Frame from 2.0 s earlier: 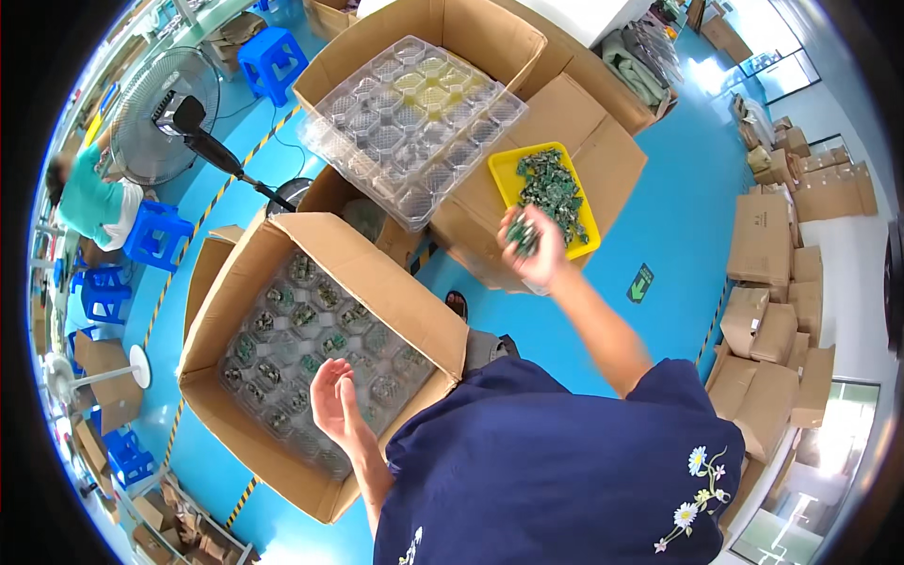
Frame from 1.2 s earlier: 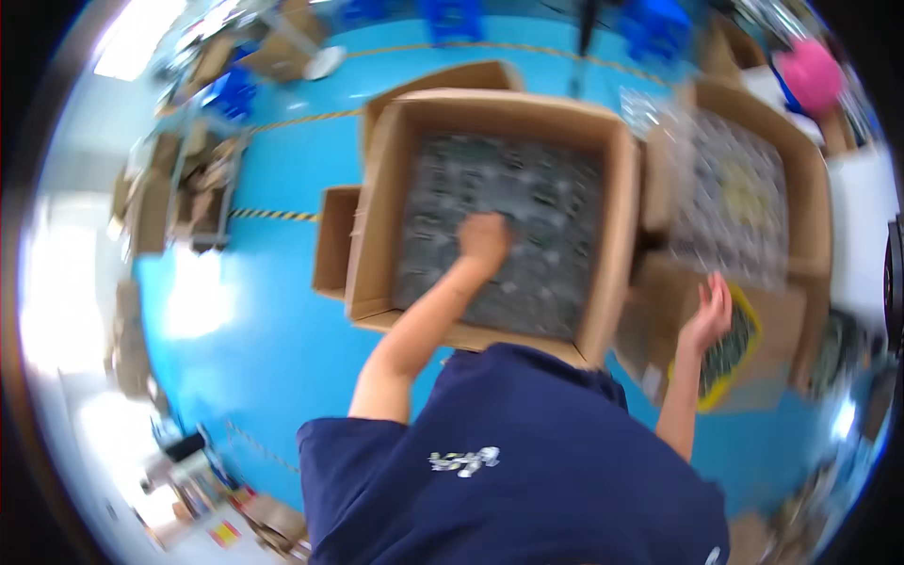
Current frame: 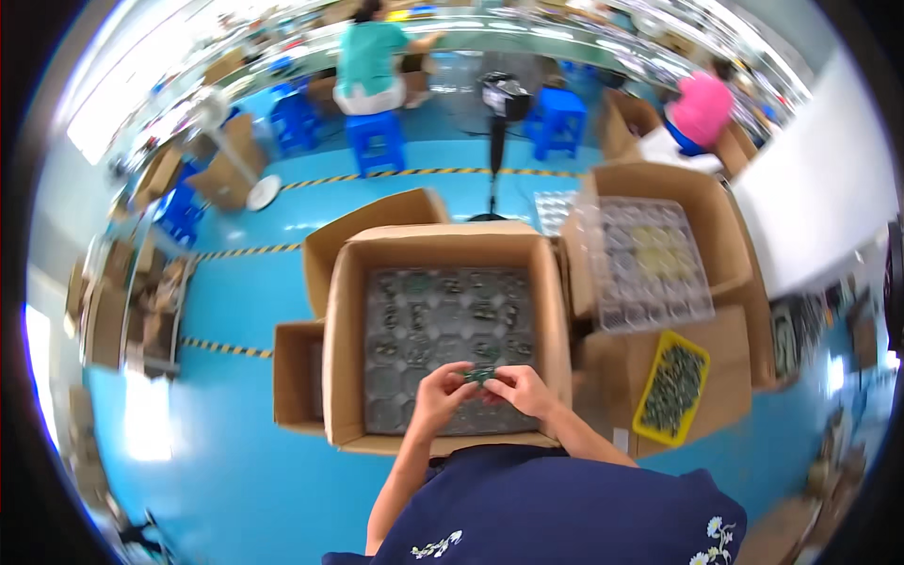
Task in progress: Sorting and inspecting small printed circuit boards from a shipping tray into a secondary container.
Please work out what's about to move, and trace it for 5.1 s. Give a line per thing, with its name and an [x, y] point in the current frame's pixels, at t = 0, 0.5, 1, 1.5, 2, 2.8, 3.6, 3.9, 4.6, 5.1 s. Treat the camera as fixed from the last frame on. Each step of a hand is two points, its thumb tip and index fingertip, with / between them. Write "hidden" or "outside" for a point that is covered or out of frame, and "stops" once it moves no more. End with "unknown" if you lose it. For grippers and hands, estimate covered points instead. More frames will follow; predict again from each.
small green circuit boards: [479, 374] [502, 390] [537, 409] [521, 406] [520, 408] [511, 407] [512, 404] [498, 408] [660, 406] hidden
small green circuit board: [417, 352] [417, 352] [417, 352] [417, 352] [417, 352] [417, 352] [421, 349] [459, 366] hidden hidden
left hand: [473, 382]/[472, 366] [502, 395]/[509, 380] [503, 369]/[504, 357] [480, 350]/[485, 344] [520, 351]/[521, 335] [525, 408]/[532, 385] [415, 355]/[421, 343] [460, 374]/[463, 356] [367, 351]/[369, 335] [389, 349]/[391, 341]
right hand: [490, 382]/[485, 386] [523, 395]/[512, 394] [538, 385]/[535, 400] [527, 387]/[520, 387] [533, 379]/[527, 391] [531, 379]/[515, 385] [524, 379]/[521, 388] [516, 381]/[502, 388] [685, 385]/[677, 384] [693, 376]/[689, 374]

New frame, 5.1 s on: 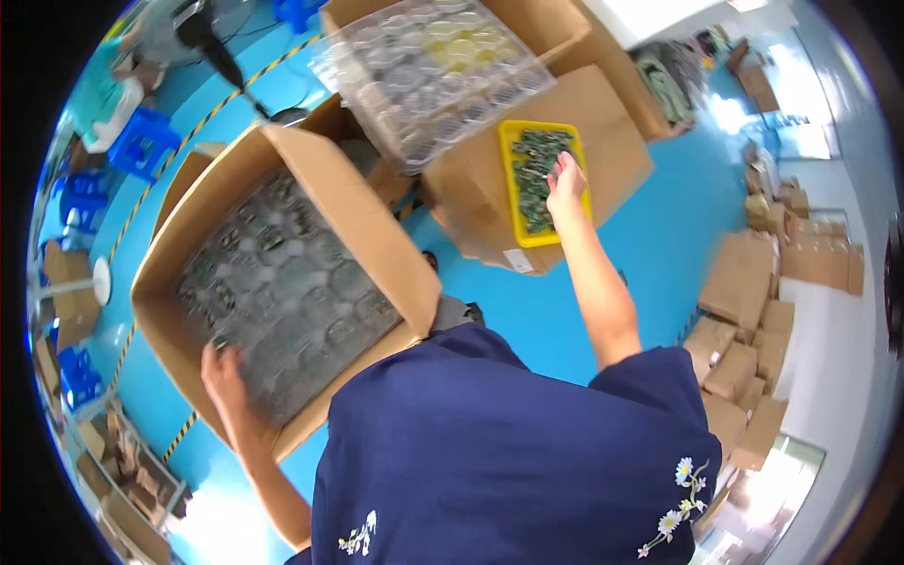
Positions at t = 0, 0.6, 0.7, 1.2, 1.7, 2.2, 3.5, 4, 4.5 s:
small green circuit boards: [219, 343] [333, 320] [333, 320] [326, 328] [327, 340] [363, 317] [347, 321] [360, 299] [363, 301]
small green circuit board: [228, 287] [228, 287] [228, 287] [228, 287] [228, 287] [228, 287] [231, 281] [315, 310] [325, 313]
left hand: [229, 343]/[227, 332] [332, 319]/[331, 305] [329, 319]/[327, 305] [326, 332]/[321, 310] [330, 344]/[323, 319] [223, 298]/[206, 285] [243, 276]/[229, 274] [308, 310]/[305, 292] [329, 319]/[319, 300]
right hand: [568, 157]/[563, 155] [348, 309]/[339, 303] [351, 313]/[337, 300] [348, 319]/[334, 308] [348, 290]/[330, 302] [348, 290]/[353, 302] [336, 291]/[331, 302] [339, 300]/[331, 289] [342, 302]/[327, 292]

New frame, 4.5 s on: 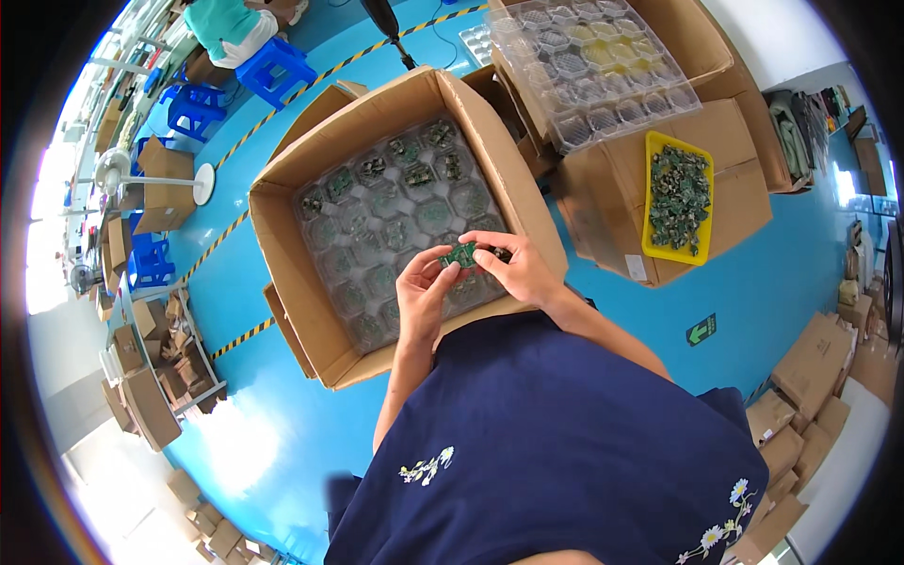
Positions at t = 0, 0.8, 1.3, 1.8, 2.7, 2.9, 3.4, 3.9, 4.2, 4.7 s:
small green circuit boards: [500, 254] [508, 260] [589, 267] [661, 229] hidden hidden hidden hidden hidden hidden
small green circuit boards: [418, 175] [418, 175] [418, 175] [418, 183] [417, 197] [459, 222] [457, 238] [453, 227] [494, 243] [504, 250]
left hand: [455, 266]/[449, 247] [501, 259]/[509, 233] [604, 232]/[611, 219] [503, 189]/[506, 178] [427, 196]/[425, 185] [457, 237]/[456, 223] [456, 248]/[455, 235] [443, 242]/[439, 230] [439, 212]/[438, 205] [409, 162]/[407, 149]
right hand: [475, 253]/[462, 240] [515, 229]/[494, 219] [592, 235]/[575, 231] [674, 219]/[669, 214] [565, 213]/[550, 201] [462, 230]/[461, 214] [468, 240]/[462, 232] [464, 219]/[453, 214] [491, 218]/[482, 231] [503, 226]/[495, 243]

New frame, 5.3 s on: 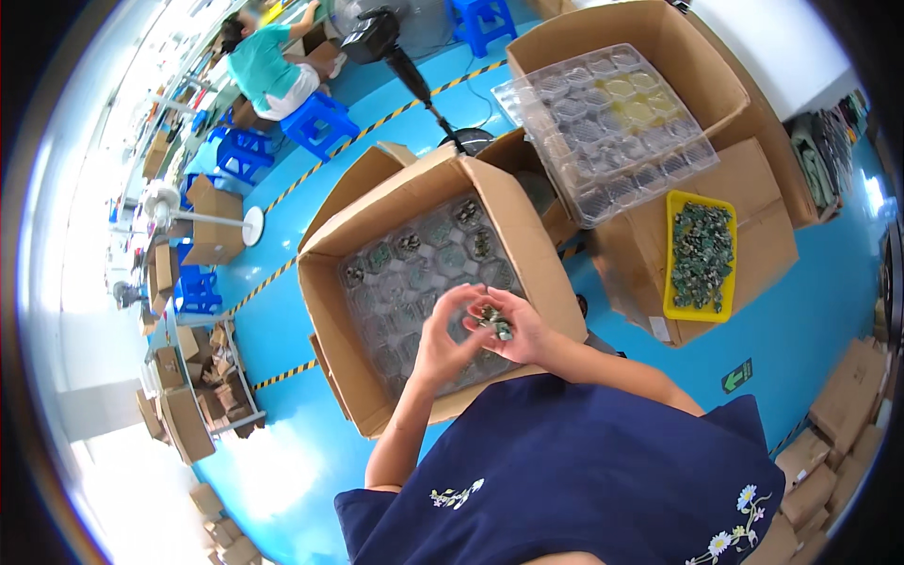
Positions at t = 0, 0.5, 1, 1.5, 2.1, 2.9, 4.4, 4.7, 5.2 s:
small green circuit boards: [493, 322] [515, 341] [504, 338] hidden hidden [567, 332] hidden [486, 308] [518, 325]
small green circuit board: [466, 212] [465, 205] [452, 248] [463, 309] [476, 337] hidden hidden hidden hidden
small green circuit board: [482, 244] [482, 244] [482, 244] [482, 244] [482, 244] [482, 244] [504, 317] [484, 311] hidden
left hand: [487, 320]/[476, 293] [468, 215]/[469, 212] [450, 257]/[450, 253] [460, 318]/[464, 315] [461, 324]/[472, 322] [501, 291]/[498, 281] [493, 328]/[489, 318] [475, 322]/[467, 316] [423, 255]/[415, 242]
right hand: [495, 288]/[483, 302] [506, 314]/[503, 329] [487, 316]/[479, 310] [484, 314]/[486, 328] [493, 333]/[490, 333] [565, 297]/[556, 316] [514, 325]/[503, 311] [494, 311]/[492, 296] [511, 299]/[508, 308]

